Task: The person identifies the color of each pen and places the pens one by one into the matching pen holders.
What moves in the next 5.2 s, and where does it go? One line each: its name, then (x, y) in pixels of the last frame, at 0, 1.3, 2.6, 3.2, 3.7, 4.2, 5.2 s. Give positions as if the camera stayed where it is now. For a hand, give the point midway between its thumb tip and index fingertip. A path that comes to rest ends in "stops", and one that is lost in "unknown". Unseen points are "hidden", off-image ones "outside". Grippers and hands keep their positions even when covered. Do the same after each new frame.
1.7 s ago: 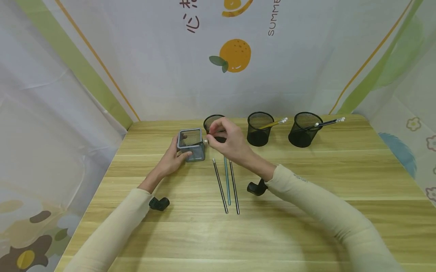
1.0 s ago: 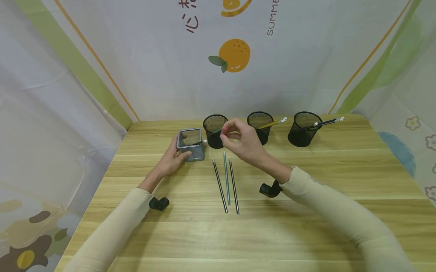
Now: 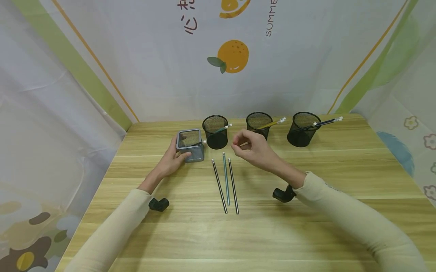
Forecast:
black pencil with white eraser: (234, 187) (234, 187) (238, 186) (239, 185) (238, 180) (237, 175) (233, 162)
right hand: (230, 147) (231, 168) (232, 175) (233, 174) (230, 166) (229, 162) (229, 150)

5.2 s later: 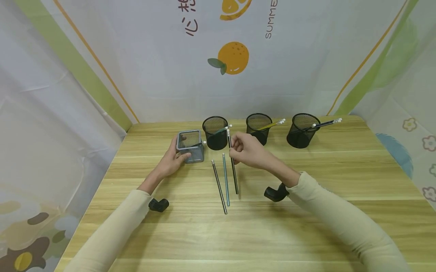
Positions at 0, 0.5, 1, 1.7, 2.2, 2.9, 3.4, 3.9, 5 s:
black pencil with white eraser: (233, 162) (233, 149) (234, 137) (235, 122) (227, 123) (211, 128) (203, 134) (200, 137) (193, 146)
right hand: (229, 151) (231, 138) (235, 126) (239, 114) (231, 117) (213, 123) (206, 129) (201, 130) (214, 128)

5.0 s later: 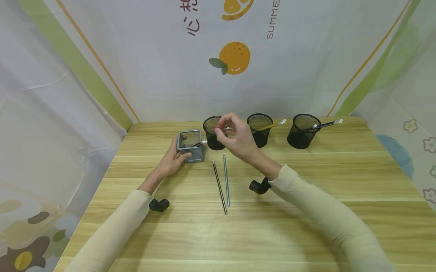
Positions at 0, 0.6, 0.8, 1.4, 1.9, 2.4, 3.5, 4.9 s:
teal pencil with white eraser: (227, 181) (227, 181) (227, 181) (227, 181) (227, 181) (227, 181) (230, 180) (239, 177)
right hand: (215, 128) (224, 134) (228, 135) (230, 142) (227, 159) (226, 166) (225, 172) (230, 168)

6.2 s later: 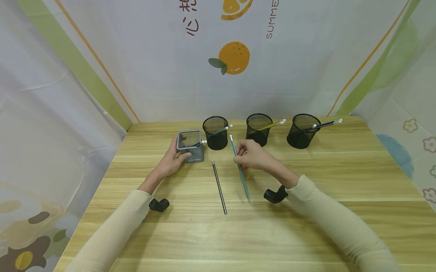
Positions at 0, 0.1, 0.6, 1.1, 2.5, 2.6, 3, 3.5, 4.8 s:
teal pencil with white eraser: (240, 168) (239, 168) (235, 155) (236, 139) (240, 117) (239, 116) (239, 112) (240, 109) (233, 120)
right hand: (233, 158) (233, 158) (231, 149) (235, 133) (239, 113) (239, 112) (238, 109) (240, 104) (238, 115)

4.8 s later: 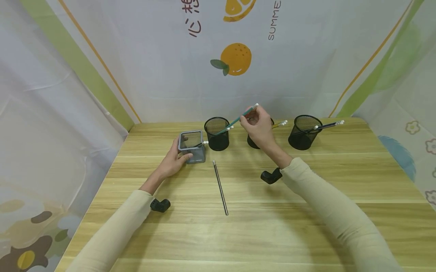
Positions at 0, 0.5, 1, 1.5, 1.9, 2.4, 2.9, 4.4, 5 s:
teal pencil with white eraser: (235, 121) (230, 126) (225, 129) stops
right hand: (239, 116) (235, 120) (236, 116) (242, 114) (244, 118) (245, 127) (243, 132) (220, 161) (215, 172)

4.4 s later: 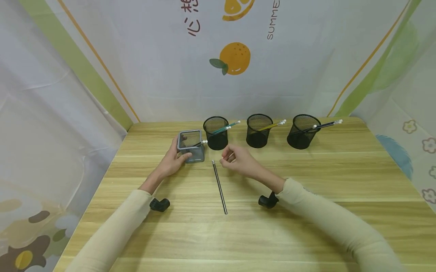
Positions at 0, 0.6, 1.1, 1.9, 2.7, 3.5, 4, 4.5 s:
black and silver striped pencil: (220, 187) (220, 187) (220, 187) (224, 186) (228, 183) (231, 175) (234, 166) (232, 155)
right hand: (219, 161) (214, 172) (215, 178) (217, 178) (220, 174) (223, 167) (227, 157) (226, 148)

